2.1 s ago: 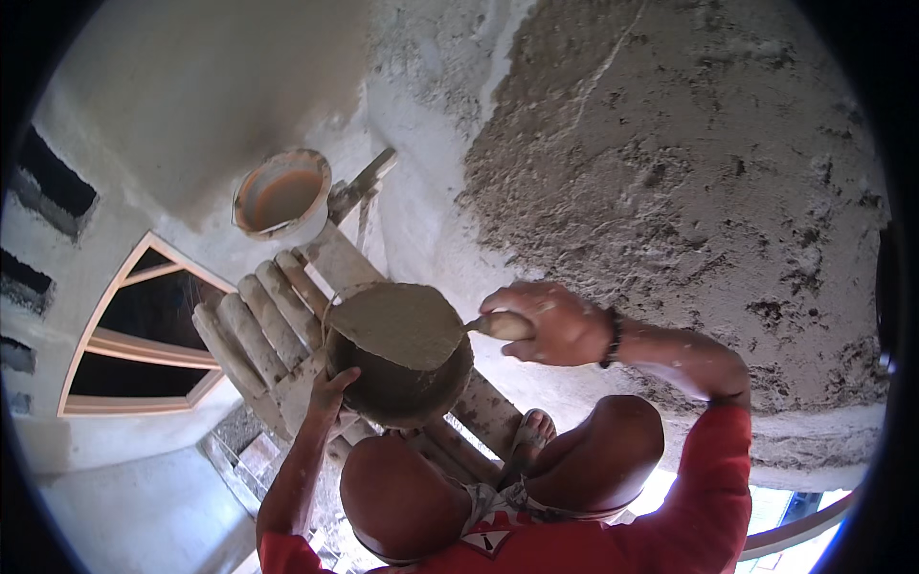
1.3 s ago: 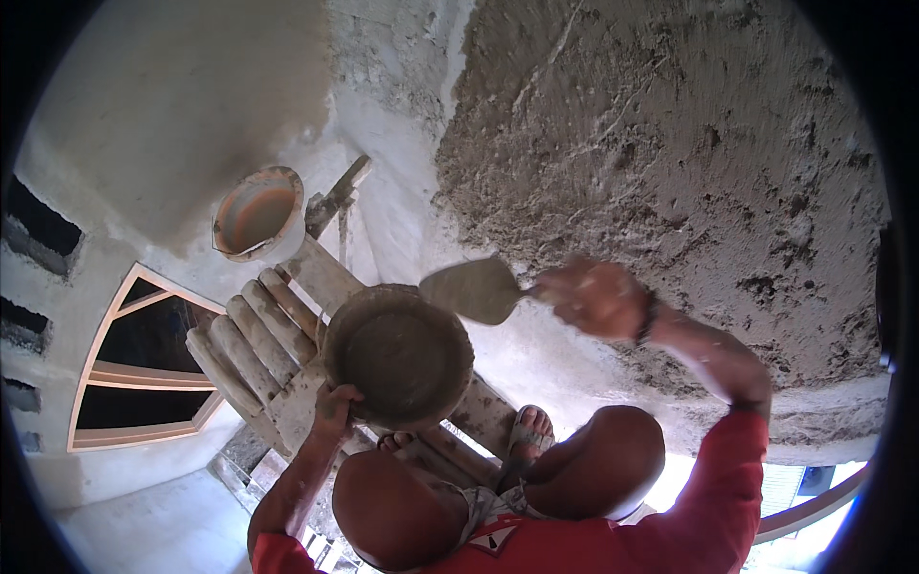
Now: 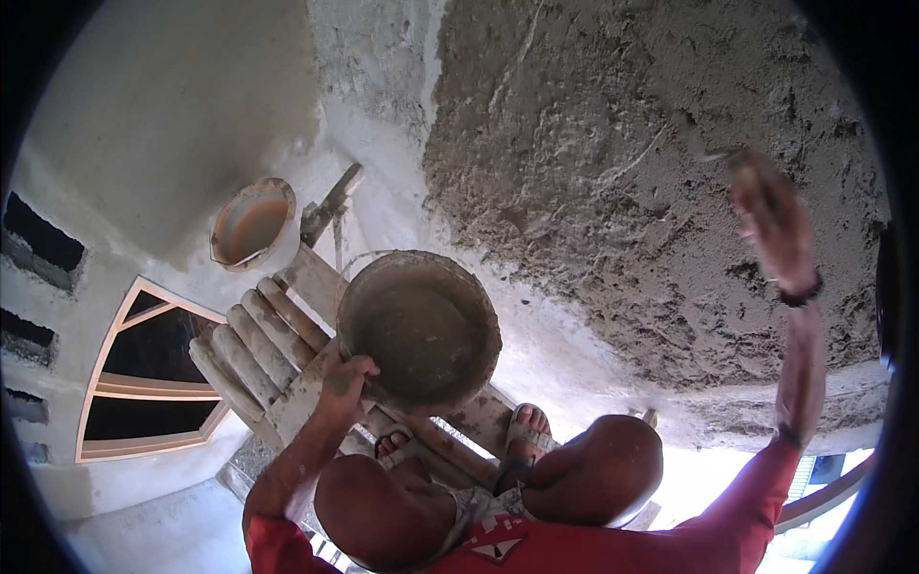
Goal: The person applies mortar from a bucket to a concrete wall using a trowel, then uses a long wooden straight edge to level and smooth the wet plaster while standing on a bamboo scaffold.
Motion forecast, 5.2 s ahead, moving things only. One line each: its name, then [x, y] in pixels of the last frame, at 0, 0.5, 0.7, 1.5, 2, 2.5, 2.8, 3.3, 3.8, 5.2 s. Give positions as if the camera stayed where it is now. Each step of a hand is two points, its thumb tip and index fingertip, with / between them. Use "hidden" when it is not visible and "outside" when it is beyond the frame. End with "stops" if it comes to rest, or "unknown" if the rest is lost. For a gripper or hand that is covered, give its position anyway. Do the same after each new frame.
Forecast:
mortar-caked bucket with wire handle: [419, 333] [454, 309] [459, 308] [451, 321] [465, 283] [416, 243] [407, 254] [433, 283] [414, 279] [406, 252]
wooden-handled trowel: [692, 143] [499, 279] [485, 326] [716, 210] [498, 265] [445, 253] [501, 169] [533, 133] [451, 295] [465, 166]
left hand: [364, 370]/[373, 369] [406, 333]/[403, 318] [413, 328]/[411, 316] [399, 348]/[400, 332] [411, 302]/[406, 290] [337, 284]/[343, 274] [332, 300]/[330, 283] [382, 315]/[377, 301] [373, 315]/[369, 298] [361, 288]/[360, 272]
right hand: [734, 186]/[720, 172] [555, 304]/[542, 283] [533, 340]/[516, 324] [754, 241]/[743, 225] [560, 292]/[539, 269] [568, 269]/[539, 226] [684, 194]/[650, 142] [639, 147]/[623, 147] [502, 297]/[486, 283] [567, 159]/[547, 138]

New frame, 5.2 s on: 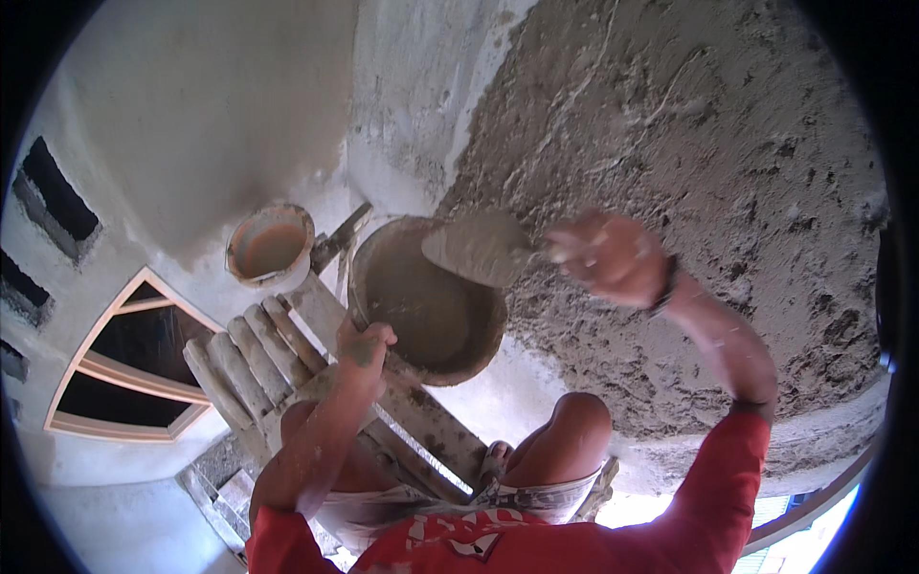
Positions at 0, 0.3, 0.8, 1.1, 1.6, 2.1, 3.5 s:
mortar-caked bucket with wire handle: [427, 303] [431, 308] [427, 296] [430, 296] [504, 201] [670, 1] hidden
wooden-handled trowel: [492, 248] [457, 315] [434, 285] [493, 147] hidden [670, 109] hidden
left hand: [385, 326]/[384, 313] [396, 335]/[392, 317] [387, 328]/[384, 303] [386, 327]/[380, 292] [432, 276]/[413, 224] outside unknown
right hand: [568, 255]/[555, 236] [515, 326]/[504, 317] [511, 298]/[495, 271] [642, 171]/[617, 132] unknown

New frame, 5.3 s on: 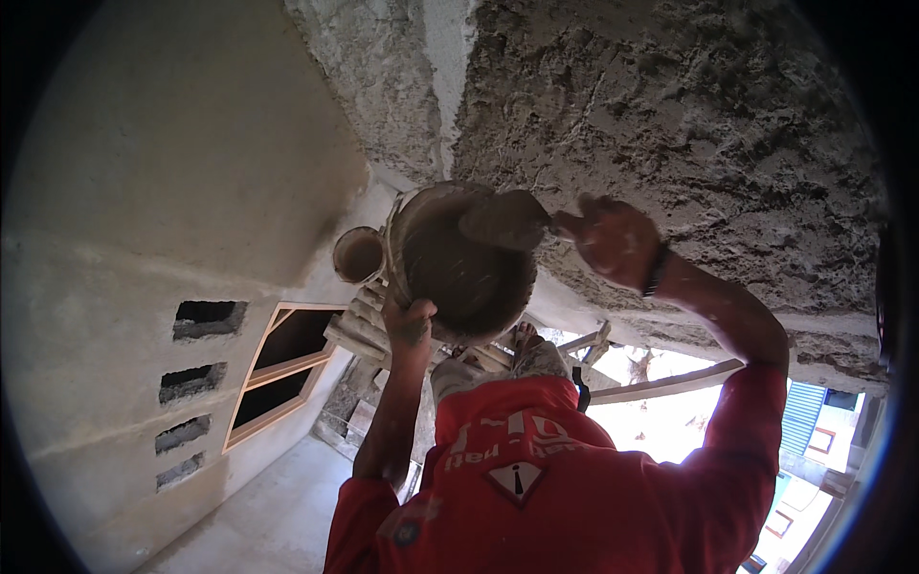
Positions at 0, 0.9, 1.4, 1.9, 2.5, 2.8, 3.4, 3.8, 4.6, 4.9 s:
mortar-caked bucket with wire handle: [459, 264] [429, 251] [421, 269] [479, 222] [460, 213] [446, 232] [526, 239] [555, 241] [497, 272] [544, 265]
wooden-handled trowel: [515, 221] [447, 242] outside [514, 219] [489, 212] [580, 69] [555, 216] [559, 266] [705, 100] [601, 233]
left hand: [430, 303]/[420, 274] [399, 300]/[384, 274] [395, 318]/[381, 290] [440, 269]/[428, 232] [421, 270]/[400, 224] [413, 281]/[395, 242] [488, 279]/[478, 242] [515, 285]/[503, 245] [465, 320]/[450, 284] [506, 304]/[492, 262]
right hand: [583, 234]/[574, 222] [555, 246]/[532, 212] [620, 27]/[608, 23] [551, 238]/[543, 225] [594, 223]/[575, 193] [678, 116]/[661, 103] [600, 247]/[596, 233] [604, 289]/[590, 269] [754, 164]/[742, 155] [667, 252]/[658, 238]

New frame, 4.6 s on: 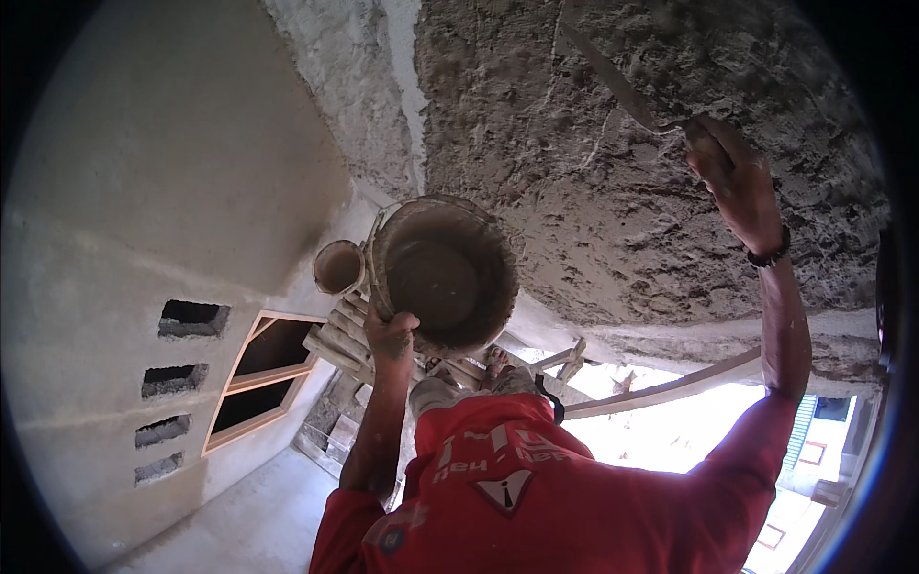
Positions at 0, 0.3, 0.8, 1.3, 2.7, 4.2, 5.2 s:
mortar-caked bucket with wire handle: [442, 276] [483, 267] [529, 250] [489, 260] [497, 237] [509, 207] [491, 206]
wooden-handled trowel: [632, 98] [534, 234] [532, 282] [549, 290] [535, 239] [517, 207] [564, 188]
left hand: [411, 319]/[400, 287] [444, 303]/[434, 265] [485, 286]/[476, 247] [453, 301]/[441, 267] [448, 289]/[436, 242] [455, 257]/[442, 207] [447, 252]/[434, 207]
right hand: [686, 154]/[675, 148] [602, 250]/[594, 238] [572, 298]/[558, 282] [640, 294]/[629, 274] [636, 255]/[615, 236] [608, 236]/[592, 212] [655, 173]/[643, 154]

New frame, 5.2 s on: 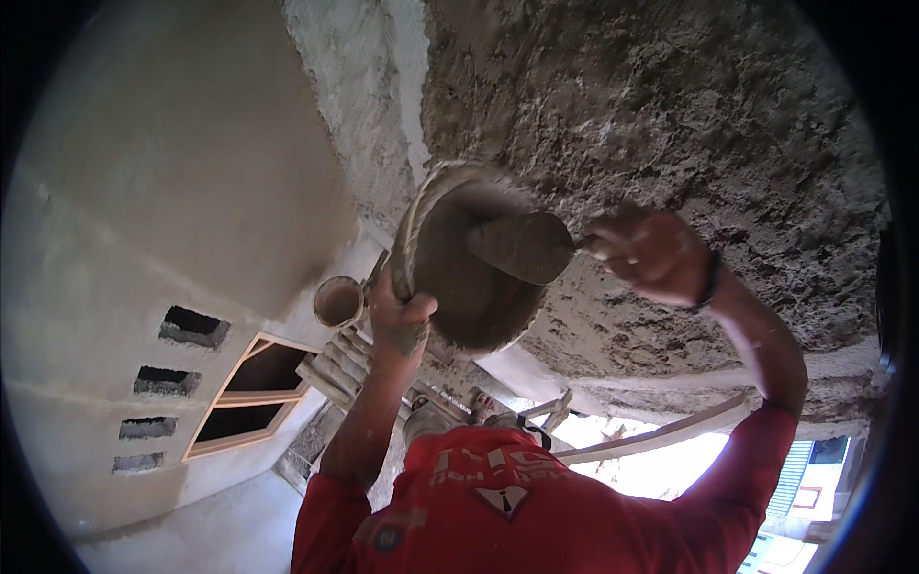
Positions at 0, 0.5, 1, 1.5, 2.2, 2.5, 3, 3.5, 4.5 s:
mortar-caked bucket with wire handle: [468, 260] [481, 252] [414, 254] [415, 245] [446, 234] [406, 222] [369, 243] [394, 238] [320, 262]
wooden-handled trowel: [531, 247] [501, 288] [443, 187] outside [474, 278] [420, 213] [471, 15] [435, 206] [354, 251]
left hand: [427, 296]/[421, 257] [437, 294]/[427, 251] [368, 300]/[354, 254] [376, 295]/[361, 253] [405, 279]/[392, 237] [363, 279]/[348, 235] [335, 299]/[317, 262] [363, 284]/[350, 244] [304, 313]/[285, 284]
right hand: [613, 234]/[606, 216] [534, 297]/[520, 283] [599, 203]/[562, 168] [700, 28]/[687, 15] [510, 272]/[494, 261] [512, 232]/[495, 208] [540, 43]/[536, 46] [493, 199]/[491, 189] [454, 232]/[436, 214]

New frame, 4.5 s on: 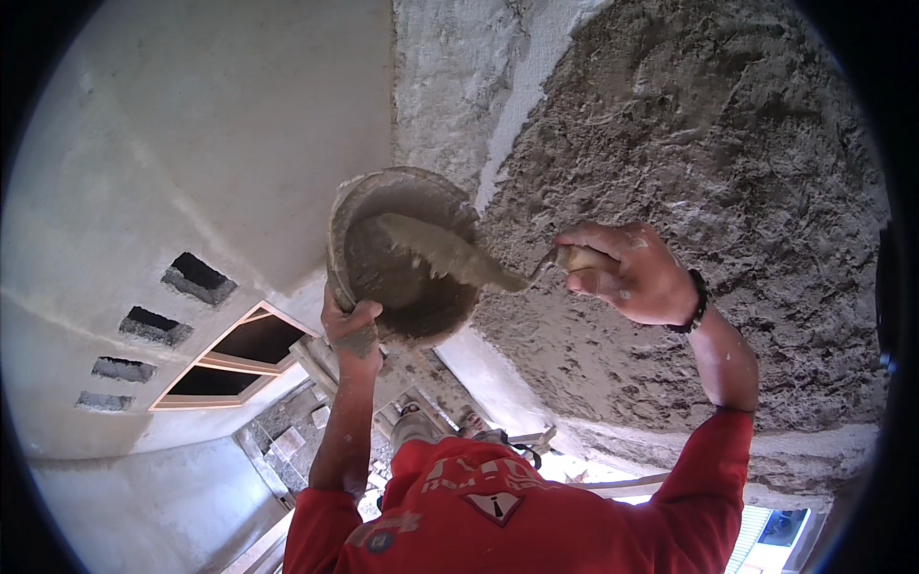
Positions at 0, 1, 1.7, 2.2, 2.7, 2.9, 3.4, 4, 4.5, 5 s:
mortar-caked bucket with wire handle: [405, 257] [481, 247] [491, 240] [454, 203] [432, 212] [447, 229] [515, 229] [515, 222] [515, 241] [534, 249]
wooden-handled trowel: [470, 261] [490, 247] [507, 270] [480, 206] [605, 59] [743, 8] [554, 243] [496, 232] [517, 260] [532, 263]
left hand: [375, 306]/[356, 269] [439, 286]/[432, 249] [448, 283]/[429, 237] [409, 260]/[392, 218] [388, 271]/[370, 231] [401, 281]/[387, 239] [470, 279]/[456, 238] [466, 281]/[452, 236] [470, 292]/[458, 250] [489, 296]/[466, 237]
right hand: [578, 274]/[564, 252] [534, 273]/[520, 249] [540, 277]/[534, 266] [549, 249]/[546, 213] [704, 98]/[691, 87] [785, 73]/[777, 63] [602, 287]/[601, 274] [544, 294]/[524, 266] [578, 287]/[568, 263] [571, 284]/[565, 275]

